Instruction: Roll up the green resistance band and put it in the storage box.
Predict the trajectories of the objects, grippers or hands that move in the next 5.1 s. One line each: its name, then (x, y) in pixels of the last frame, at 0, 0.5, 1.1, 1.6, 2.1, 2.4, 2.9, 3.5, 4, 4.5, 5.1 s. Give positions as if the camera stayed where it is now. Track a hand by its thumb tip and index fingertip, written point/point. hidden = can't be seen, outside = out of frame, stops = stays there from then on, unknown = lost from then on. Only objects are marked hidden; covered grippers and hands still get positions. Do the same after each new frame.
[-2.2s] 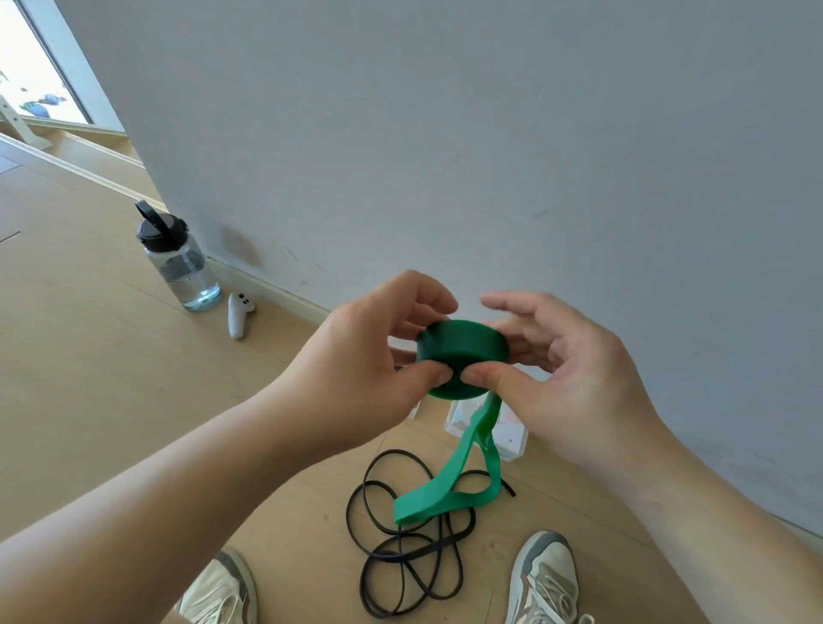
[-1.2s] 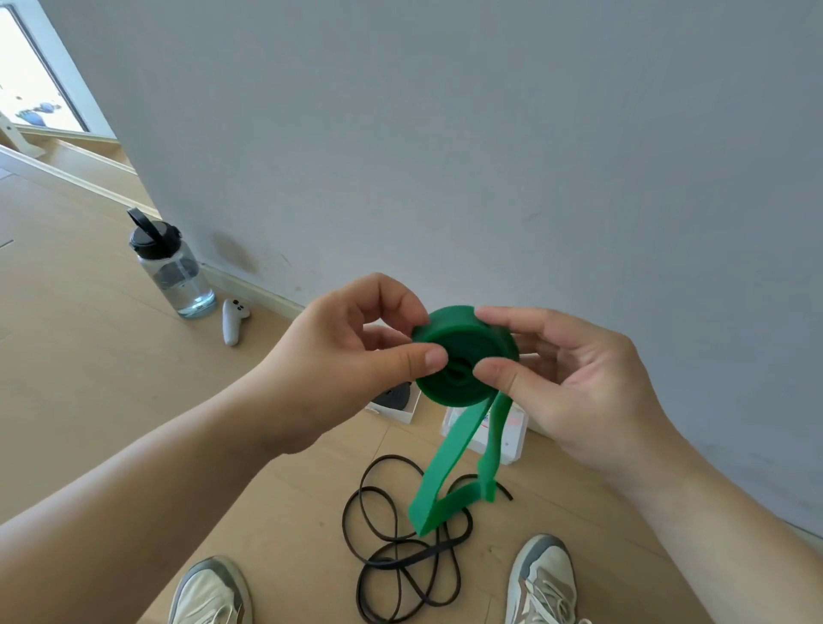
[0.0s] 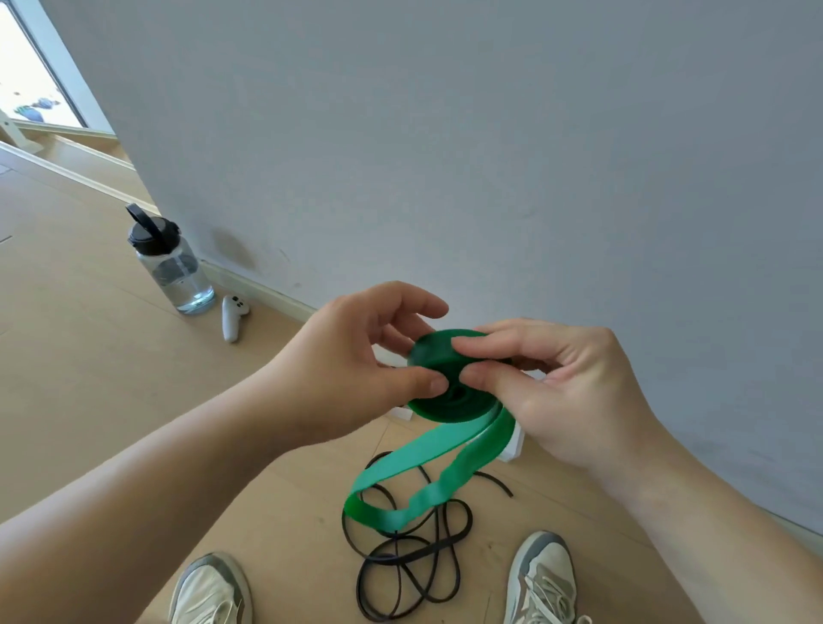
green resistance band: (455, 380) (470, 346) (451, 321) (457, 357) (472, 358) (461, 364) (462, 344) (458, 344) (461, 372) (455, 355) (466, 388)
left hand: (441, 382)/(447, 313) (444, 355)/(432, 306) (410, 315)/(399, 299) (436, 353)/(433, 323) (444, 356)/(425, 341) (440, 362)/(433, 306) (446, 349)/(415, 328) (422, 332)/(435, 298) (441, 351)/(447, 322) (427, 333)/(438, 307) (452, 369)/(456, 312)
right hand: (468, 371)/(458, 346) (499, 341)/(482, 297) (497, 341)/(502, 294) (496, 340)/(469, 311) (505, 341)/(478, 304) (492, 347)/(489, 306) (506, 336)/(503, 314) (489, 344)/(485, 293) (489, 351)/(485, 321) (490, 367)/(482, 303) (489, 361)/(483, 345)

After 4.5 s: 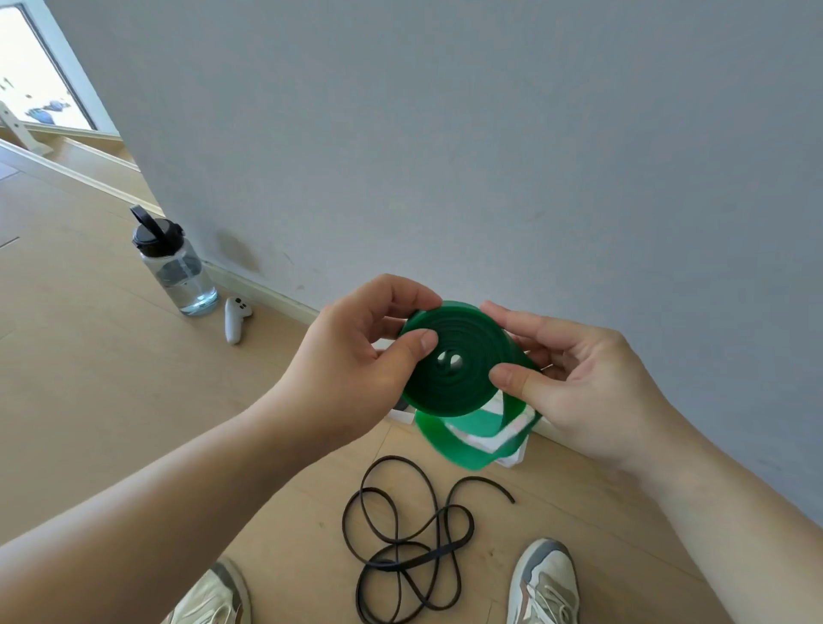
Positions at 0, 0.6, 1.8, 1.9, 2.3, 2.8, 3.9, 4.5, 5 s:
green resistance band: (455, 360) (466, 394) (461, 373) (451, 372) (458, 381) (474, 365) (474, 399) (479, 421) (480, 418)
left hand: (427, 338)/(438, 311) (452, 375)/(456, 317) (438, 370)/(447, 334) (436, 363)/(443, 328) (448, 362)/(441, 328) (450, 354)/(422, 341) (445, 361)/(454, 333) (466, 388)/(450, 361) (460, 408)/(466, 351)
right hand: (491, 373)/(482, 308) (490, 367)/(484, 351) (494, 374)/(482, 342) (486, 378)/(478, 341) (494, 387)/(476, 331) (506, 352)/(499, 316) (493, 369)/(506, 341) (489, 385)/(496, 365) (495, 362)/(493, 348)

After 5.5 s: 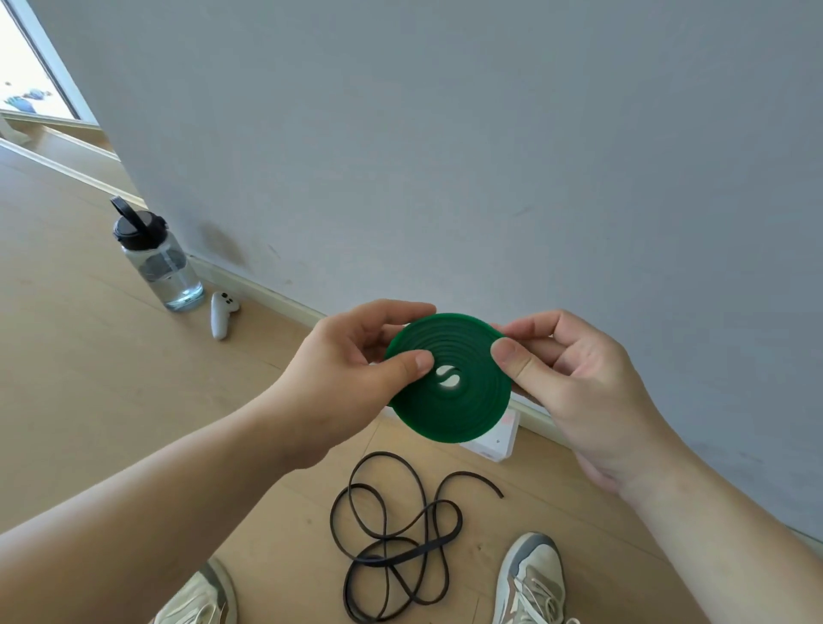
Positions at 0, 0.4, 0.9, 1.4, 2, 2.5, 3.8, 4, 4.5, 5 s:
green resistance band: (449, 377) (447, 360) (460, 366) (459, 392) (526, 429) (503, 447) (511, 462) (496, 467) (492, 470) (490, 453)
clear storage box with labeled lid: (492, 437) (492, 437) (492, 437) (492, 437) (492, 437) (492, 437) (498, 396) (494, 395) (489, 395) (482, 402)
left hand: (422, 359)/(432, 316) (417, 343)/(418, 305) (438, 350)/(424, 328) (435, 358)/(452, 327) (464, 389)/(465, 370) (459, 424)/(450, 416) (470, 429)/(469, 405) (467, 428)/(466, 404) (463, 435)/(455, 416) (455, 425)/(448, 414)
right hand: (497, 351)/(503, 337) (518, 324)/(512, 327) (493, 343)/(498, 323) (485, 362)/(478, 319) (537, 395)/(533, 388) (518, 429)/(513, 425) (526, 442)/(518, 432) (509, 448)/(500, 436) (503, 449)/(494, 436) (507, 436)/(500, 422)

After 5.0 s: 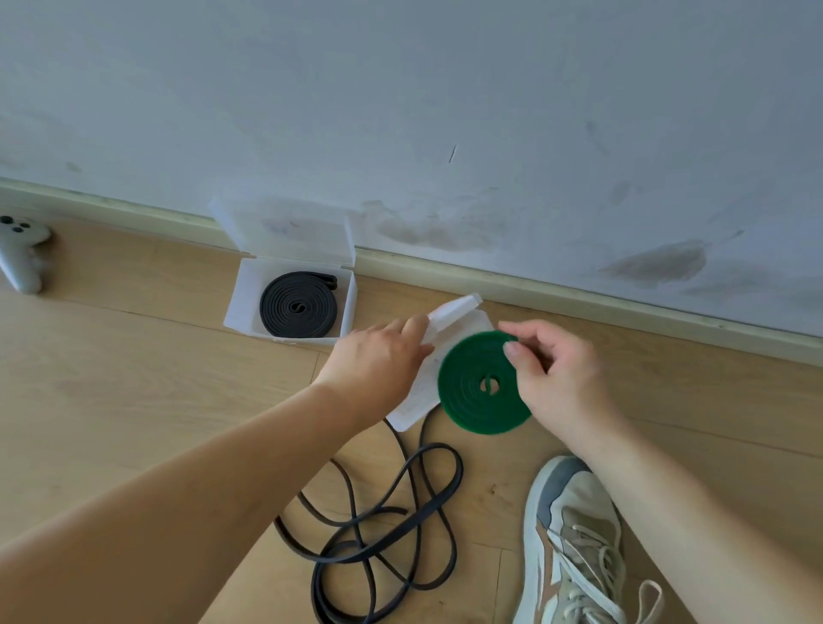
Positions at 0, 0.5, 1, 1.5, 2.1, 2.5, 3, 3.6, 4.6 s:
green resistance band: (487, 383) (464, 355) (446, 397) (445, 376) (442, 375) (435, 394) (446, 398) (448, 394) (453, 398)
clear storage box with labeled lid: (433, 358) (429, 375) (423, 355) (439, 339) (441, 335) (437, 341) (461, 349) (454, 346) (466, 350)
left hand: (423, 346)/(411, 330) (418, 302)/(420, 301) (417, 417)/(397, 352) (412, 412)/(398, 339) (413, 412)/(394, 346) (411, 442)/(403, 364) (418, 452)/(426, 391) (436, 417)/(438, 338) (448, 421)/(456, 343)
right hand: (512, 348)/(496, 329) (484, 314)/(469, 295) (467, 366)/(455, 350) (471, 345)/(463, 328) (464, 355)/(454, 341) (459, 364)/(447, 351) (463, 365)/(462, 348) (464, 421)/(465, 340) (471, 422)/(463, 353)

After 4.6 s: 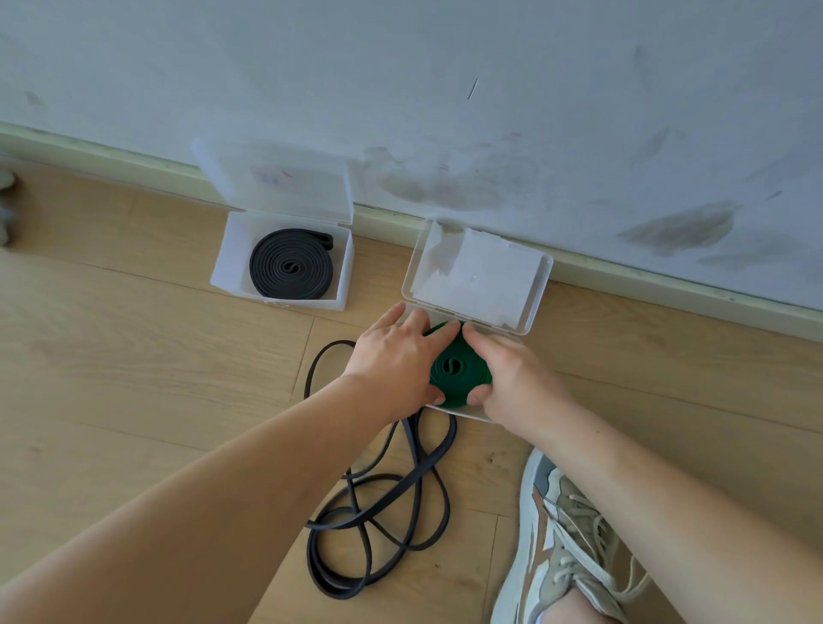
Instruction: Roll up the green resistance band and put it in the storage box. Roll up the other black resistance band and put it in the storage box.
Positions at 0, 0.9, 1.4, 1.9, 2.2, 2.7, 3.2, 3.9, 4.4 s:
clear storage box with labeled lid: (471, 319) (471, 319) (471, 319) (471, 319) (471, 319) (458, 315) (465, 274) (464, 306) (464, 306)
left hand: (449, 389)/(460, 309) (452, 382)/(455, 321) (450, 377)/(447, 315) (458, 376)/(451, 313) (440, 360)/(447, 318) (406, 318)/(387, 339) (401, 290)/(380, 257) (433, 410)/(418, 394) (406, 381)/(406, 382)
right hand: (473, 391)/(466, 320) (471, 388)/(465, 316) (455, 388)/(468, 325) (453, 391)/(464, 320) (460, 379)/(466, 328) (494, 310)/(512, 280) (492, 270)/(546, 219) (465, 393)/(493, 433) (440, 415)/(411, 390)

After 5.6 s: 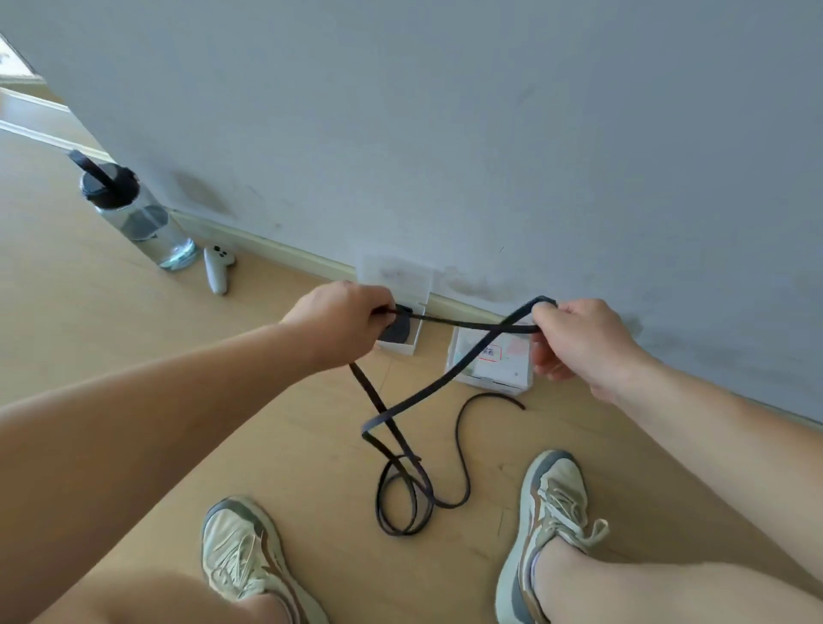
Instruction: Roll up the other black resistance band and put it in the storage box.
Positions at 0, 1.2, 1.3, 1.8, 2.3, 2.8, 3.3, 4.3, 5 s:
black resistance band: (418, 396) (334, 432) (346, 412) (423, 397) (484, 508) (465, 366) (410, 402) (543, 367) (482, 425)
left hand: (386, 311)/(386, 319) (424, 367)/(420, 382) (441, 355)/(423, 373) (374, 392)/(375, 402) (481, 340)/(491, 309) (391, 331)/(386, 313) (374, 388)/(388, 392) (429, 394)/(425, 383) (443, 341)/(429, 340)
right hand: (540, 319)/(531, 344) (537, 258)/(582, 193) (509, 308)/(487, 208) (509, 322)/(510, 331) (474, 374)/(450, 335) (588, 364)/(583, 369) (506, 300)/(494, 324) (561, 332)/(551, 351) (490, 366)/(477, 309)

